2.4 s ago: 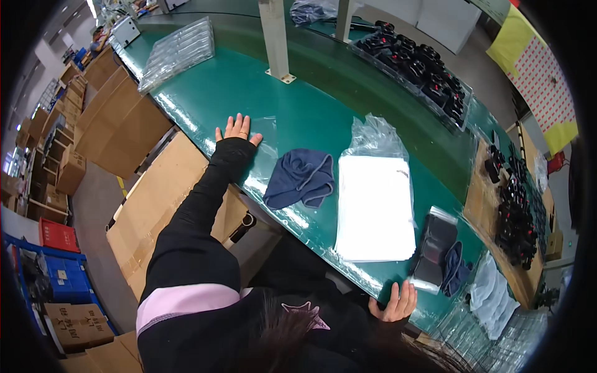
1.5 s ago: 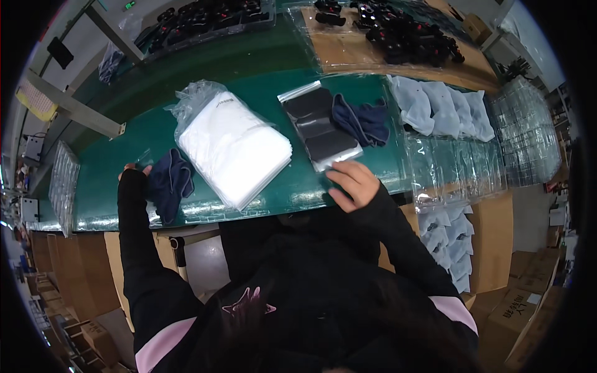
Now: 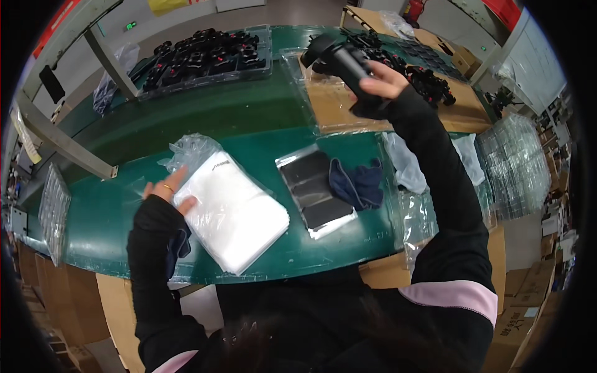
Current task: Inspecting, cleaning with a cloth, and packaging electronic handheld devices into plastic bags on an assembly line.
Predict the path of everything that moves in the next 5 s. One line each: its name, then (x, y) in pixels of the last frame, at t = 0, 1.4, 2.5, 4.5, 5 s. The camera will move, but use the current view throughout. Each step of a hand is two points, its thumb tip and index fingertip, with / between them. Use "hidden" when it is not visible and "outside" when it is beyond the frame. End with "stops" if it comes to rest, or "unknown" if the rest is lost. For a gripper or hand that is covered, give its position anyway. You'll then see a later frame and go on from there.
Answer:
stack of black pads: (315, 190) (315, 190) (311, 183) (104, 201) (104, 201)
left hand: (189, 207)/(178, 173) (131, 209)/(113, 199) (222, 253)/(238, 231) (158, 120)/(160, 119) (296, 103)/(283, 91)
right hand: (365, 78)/(352, 65) (361, 240)/(351, 208) (308, 166)/(318, 145) (451, 192)/(449, 179) (450, 122)/(452, 119)

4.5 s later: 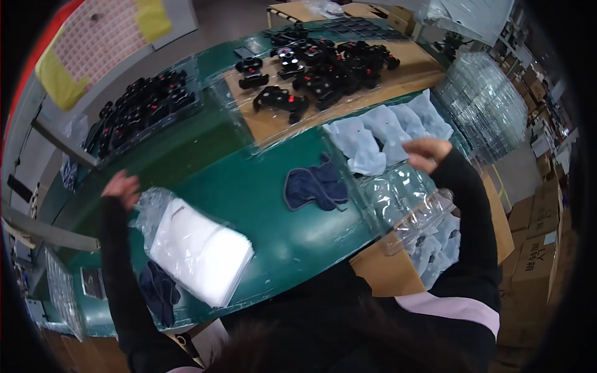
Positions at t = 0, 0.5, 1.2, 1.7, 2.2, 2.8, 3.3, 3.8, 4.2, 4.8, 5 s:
clear plastic tray of phone holders: (303, 89) (303, 89) (281, 94) (285, 89) (288, 96) (281, 97) (287, 96) (283, 101) (270, 90) (257, 99) (229, 107)
black phone holder: (381, 56) (381, 56) (345, 44) (218, 90) (220, 110) (220, 110) (220, 110) (219, 108) (212, 95) (195, 116) (161, 150)
black phone holder: hidden hidden hidden (345, 50) (354, 53) (325, 18) (263, 90) (273, 91) hidden hidden hidden
left hand: (109, 191)/(112, 188) (225, 124)/(210, 117) (225, 140)/(202, 135) (223, 143)/(200, 135) (225, 144)/(204, 132) (223, 146)/(201, 135) (219, 142)/(200, 136) (203, 105)/(206, 113) (205, 111)/(201, 116) (160, 132)/(159, 130) (127, 171)/(125, 169)
right hand: (405, 160)/(400, 145) (389, 81)/(391, 77) (342, 49)/(354, 38) (213, 108)/(220, 87) (350, 62)/(358, 52) (321, 29)/(329, 18) (278, 66)/(282, 54) (344, 68)/(352, 63) (332, 70)/(337, 65) (323, 41)/(327, 39) (307, 33)/(309, 31)

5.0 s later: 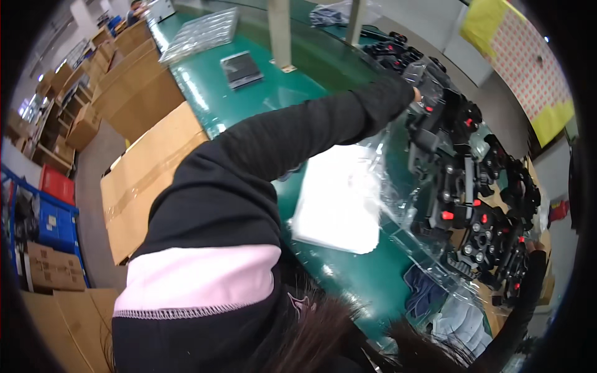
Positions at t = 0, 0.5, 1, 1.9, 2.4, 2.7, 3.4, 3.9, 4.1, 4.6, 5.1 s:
clear plastic tray of phone holders: (466, 186) (227, 137) (157, 183) (164, 189) (145, 173) stops
black phone holder: (427, 132) (116, 139) (90, 210) (94, 207) stops
black phone holder: hidden (195, 145) (124, 203) (114, 193) stops
black phone holder: hidden (332, 52) (163, 121) stops
left hand: (410, 103)/(409, 100) (111, 116)/(108, 127) (89, 210)/(87, 213) (89, 198)/(85, 193) (255, 118)/(259, 99) (263, 109)/(278, 102) (251, 76)/(245, 72) (240, 79)/(228, 74) (238, 79)/(227, 75) (239, 85)/(230, 72) (242, 91)/(236, 85)
right hand: (531, 232)/(531, 233) (379, 101)/(387, 99) (195, 129)/(204, 128) (235, 241)/(238, 221) (341, 307)/(352, 290) (355, 325)/(367, 313) (360, 312)/(370, 301) (361, 309)/(374, 298) (363, 309)/(372, 298) (361, 309)/(372, 297) (360, 313)/(371, 302)

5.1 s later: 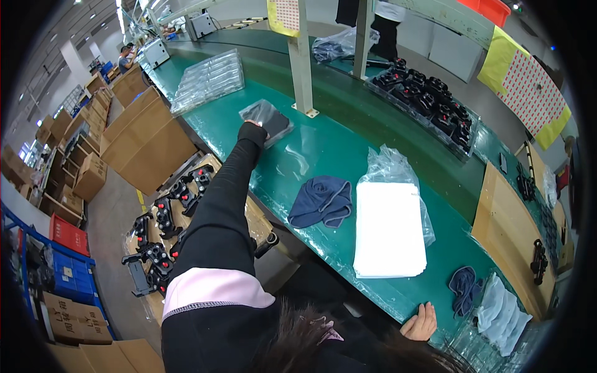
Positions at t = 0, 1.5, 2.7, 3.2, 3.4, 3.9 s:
stack of black pads: (268, 121) (256, 123) stops
black phone holder: (203, 179) (203, 179) (203, 179) (203, 179) (203, 185) (209, 156)
single black pad: hidden (361, 266) (380, 295) (411, 286) (427, 283) (450, 284)
small clear plastic bag: (261, 117) (331, 212) (290, 159) (286, 155) stops
left hand: (260, 140)/(253, 134) (344, 279)/(348, 261) (292, 145)/(297, 137) (257, 141)/(233, 128) (217, 175)/(193, 163) (198, 162)/(212, 152)
right hand: (417, 317)/(424, 306) (364, 286)/(375, 265) (388, 302)/(391, 303) (416, 297)/(442, 280) (430, 295)/(443, 284) (456, 294)/(459, 279)

